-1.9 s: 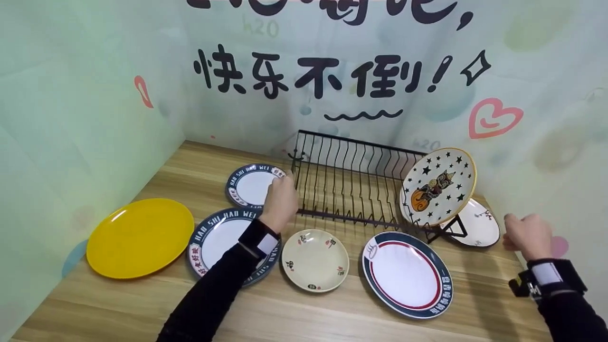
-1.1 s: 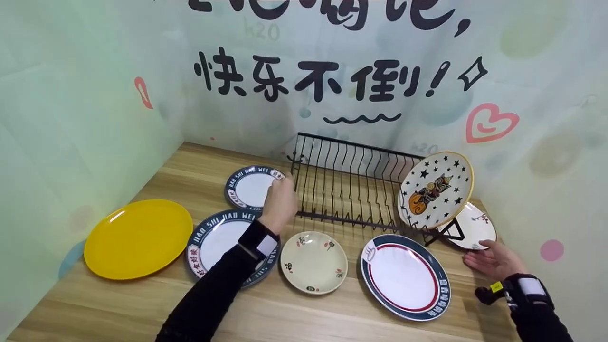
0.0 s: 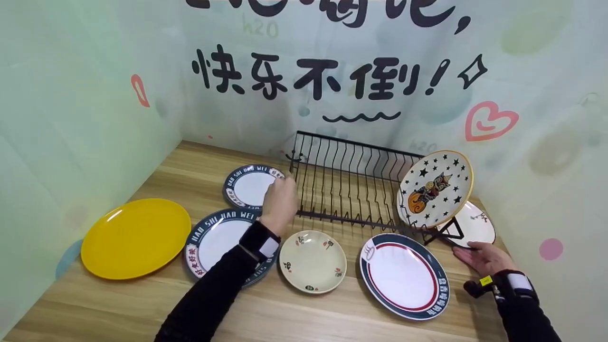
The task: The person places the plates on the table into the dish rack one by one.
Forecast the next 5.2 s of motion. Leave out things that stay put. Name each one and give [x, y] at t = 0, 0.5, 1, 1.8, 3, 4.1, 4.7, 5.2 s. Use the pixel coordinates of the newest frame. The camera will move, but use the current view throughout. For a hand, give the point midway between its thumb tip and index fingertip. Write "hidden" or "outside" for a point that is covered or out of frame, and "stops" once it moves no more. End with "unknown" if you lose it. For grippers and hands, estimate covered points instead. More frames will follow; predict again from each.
white floral plate with thin dark rim: [467, 224] [467, 224] [467, 225] [467, 225] [472, 227] [518, 196] [550, 158] [532, 137]
right hand: [462, 239] [463, 239] [463, 239] [464, 238] [470, 236] [557, 195] [605, 133] [582, 126]

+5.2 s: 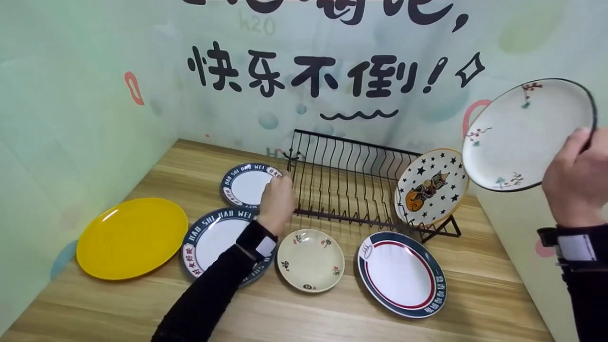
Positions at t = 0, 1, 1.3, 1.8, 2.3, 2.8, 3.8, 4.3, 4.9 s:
white floral plate with thin dark rim: [529, 135] [425, 175] [422, 178] [418, 182] [413, 187] stops
right hand: [578, 124] [453, 155] [447, 157] [440, 161] [434, 167] [428, 173] [432, 175] [436, 175] [438, 177]

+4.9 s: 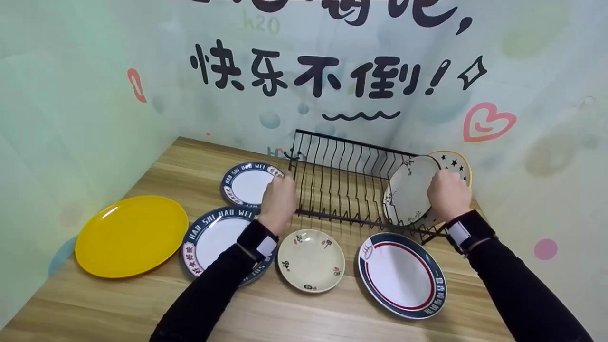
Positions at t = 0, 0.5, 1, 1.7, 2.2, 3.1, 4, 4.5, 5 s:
left hand: [287, 176] [287, 176] [287, 175] [287, 174] [289, 175] [288, 176] [288, 172] [265, 175] [228, 190]
right hand: [439, 179] [438, 178] [428, 180] [461, 176] [465, 212] [449, 217] stops

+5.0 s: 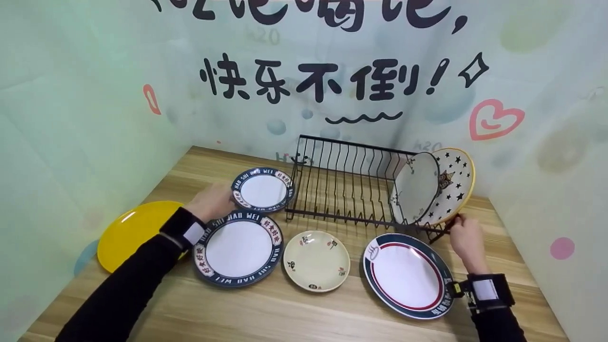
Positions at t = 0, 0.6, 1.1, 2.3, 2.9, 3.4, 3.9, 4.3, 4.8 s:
large white plate with blue lettered rim: [238, 249] [238, 249] [237, 248] [238, 241] [229, 225] [223, 169] [280, 151] [339, 150] [358, 164]
left hand: [237, 194] [225, 211] [224, 209] [223, 198] [209, 182] [181, 145] [237, 130] [294, 130] [315, 137]
right hand: [453, 214] [453, 214] [453, 213] [454, 212] [454, 213] [452, 212] [488, 192] [457, 173] [431, 175]

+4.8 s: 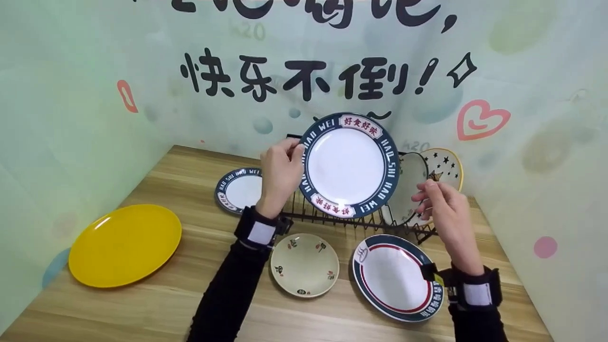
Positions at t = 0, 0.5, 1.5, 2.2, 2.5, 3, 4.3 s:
large white plate with blue lettered rim: [347, 166] [361, 175] [366, 180] [365, 181] [365, 181] [374, 180] [379, 181]
left hand: [302, 138] [315, 145] [321, 152] [322, 154] [322, 153] [327, 153] [278, 172]
right hand: [420, 177] [395, 181] [401, 182] [400, 184] [401, 184] [410, 179] [416, 178]

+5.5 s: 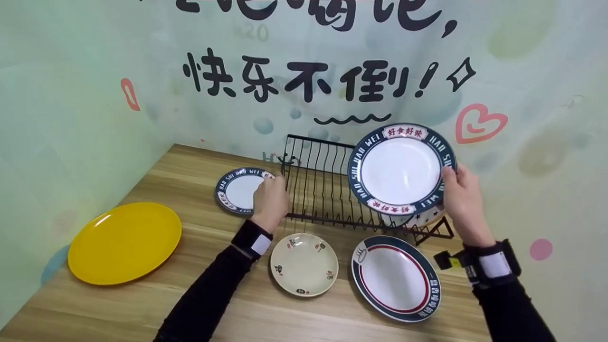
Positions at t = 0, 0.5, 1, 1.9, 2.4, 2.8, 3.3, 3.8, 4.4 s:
large white plate with blue lettered rim: [402, 170] [407, 165] [391, 171] [394, 179] [393, 185] stops
right hand: [439, 159] [435, 148] [409, 150] [409, 155] [405, 164] [403, 166] stops

